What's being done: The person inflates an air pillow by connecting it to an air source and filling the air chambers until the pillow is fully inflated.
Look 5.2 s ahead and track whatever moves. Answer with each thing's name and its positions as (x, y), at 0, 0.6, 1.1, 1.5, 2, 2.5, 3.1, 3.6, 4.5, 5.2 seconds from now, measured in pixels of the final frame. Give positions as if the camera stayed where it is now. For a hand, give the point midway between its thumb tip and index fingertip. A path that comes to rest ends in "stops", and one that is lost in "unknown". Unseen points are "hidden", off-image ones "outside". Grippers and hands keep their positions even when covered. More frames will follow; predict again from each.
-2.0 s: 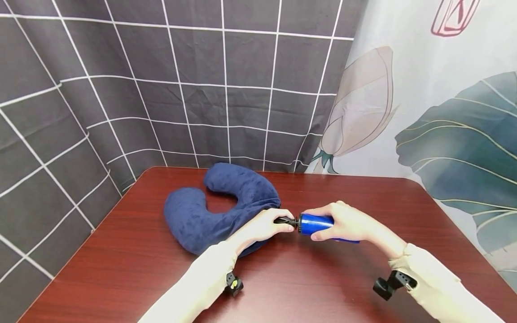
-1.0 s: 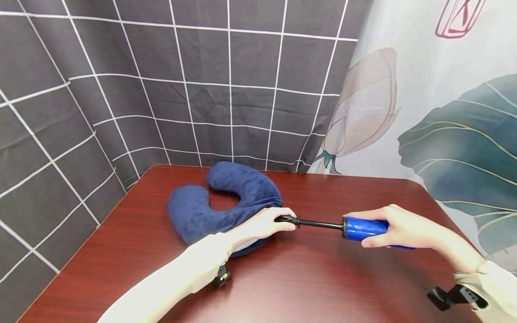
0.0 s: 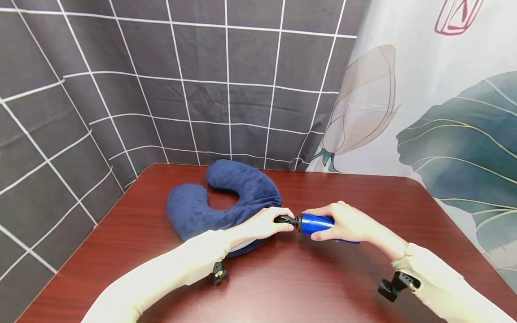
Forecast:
blue hand air pump: (315, 224) (334, 228) (362, 234) (335, 230) (316, 227) (345, 233) (352, 237) (319, 228) (357, 237) (337, 234)
right hand: (313, 227) (334, 231) (363, 236) (334, 232) (315, 229) (347, 235) (353, 238) (317, 229) (364, 240) (338, 236)

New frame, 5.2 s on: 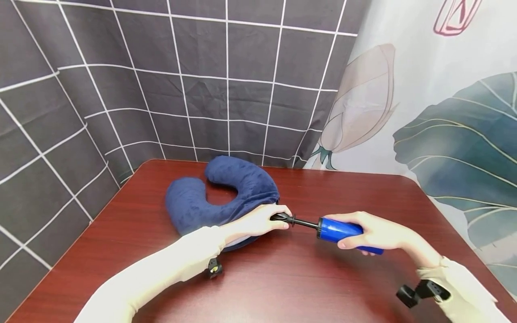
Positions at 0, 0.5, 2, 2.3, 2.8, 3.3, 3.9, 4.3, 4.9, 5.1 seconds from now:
blue hand air pump: (334, 231) (312, 225) (320, 225) (315, 224) (346, 232) (353, 236) (317, 225) (320, 226) (361, 236) (360, 238)
right hand: (336, 233) (314, 228) (321, 227) (317, 227) (354, 234) (358, 237) (317, 226) (323, 229) (367, 238) (367, 238)

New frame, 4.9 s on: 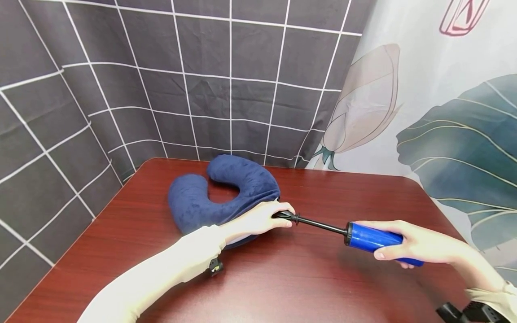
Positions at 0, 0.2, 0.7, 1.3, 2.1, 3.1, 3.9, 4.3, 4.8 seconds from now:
blue hand air pump: (364, 238) (362, 239) (331, 230) (321, 225) (363, 237) (312, 222) (360, 234) (344, 230) (318, 221)
right hand: (370, 239) (370, 240) (334, 231) (324, 227) (371, 238) (313, 223) (366, 235) (349, 230) (318, 222)

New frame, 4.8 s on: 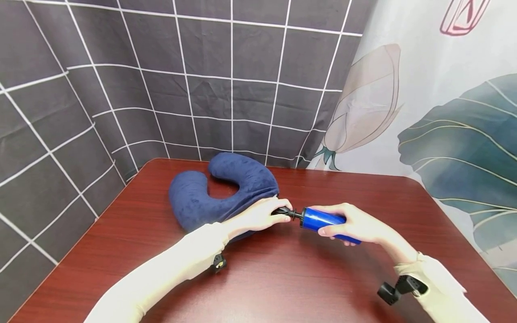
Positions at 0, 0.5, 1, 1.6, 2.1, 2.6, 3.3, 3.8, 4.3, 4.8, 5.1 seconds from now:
blue hand air pump: (318, 221) (320, 221) (355, 232) (336, 225) (312, 216) (312, 216) (323, 218) (354, 227) (343, 223) (316, 214) (313, 215)
right hand: (318, 221) (323, 224) (363, 235) (340, 227) (313, 219) (315, 220) (329, 223) (363, 230) (348, 225) (318, 215) (316, 217)

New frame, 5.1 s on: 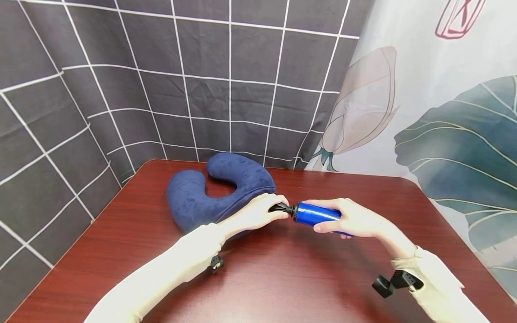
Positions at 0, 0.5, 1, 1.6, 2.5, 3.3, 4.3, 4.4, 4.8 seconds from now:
blue hand air pump: (311, 215) (340, 223) (351, 226) (309, 214) (355, 229) (308, 215) stops
left hand: (291, 213) (291, 214) (291, 214) (290, 214) (290, 214) (289, 212) (281, 213) (280, 212) (268, 207)
right hand: (314, 217) (349, 227) (360, 227) (313, 216) (369, 232) (311, 216) (307, 218) stops

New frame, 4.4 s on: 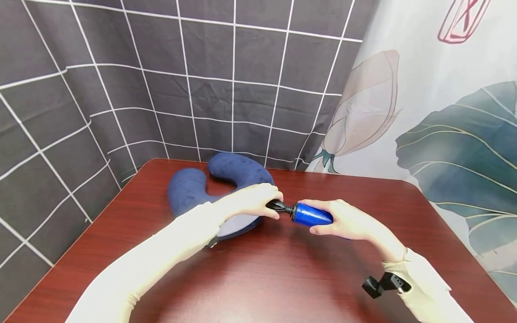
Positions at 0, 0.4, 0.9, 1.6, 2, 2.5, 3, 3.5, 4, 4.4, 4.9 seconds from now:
blue hand air pump: (308, 215) (308, 215) (306, 215) (304, 221) (303, 225) (304, 222) (308, 212) (308, 223) (309, 227) (321, 221) (344, 209)
left hand: (282, 213) (269, 207) (254, 199) stops
right hand: (308, 218) (308, 217) (301, 215) (296, 222) (296, 224) (297, 223) (301, 214) (299, 225) (301, 226) (314, 222) (339, 211)

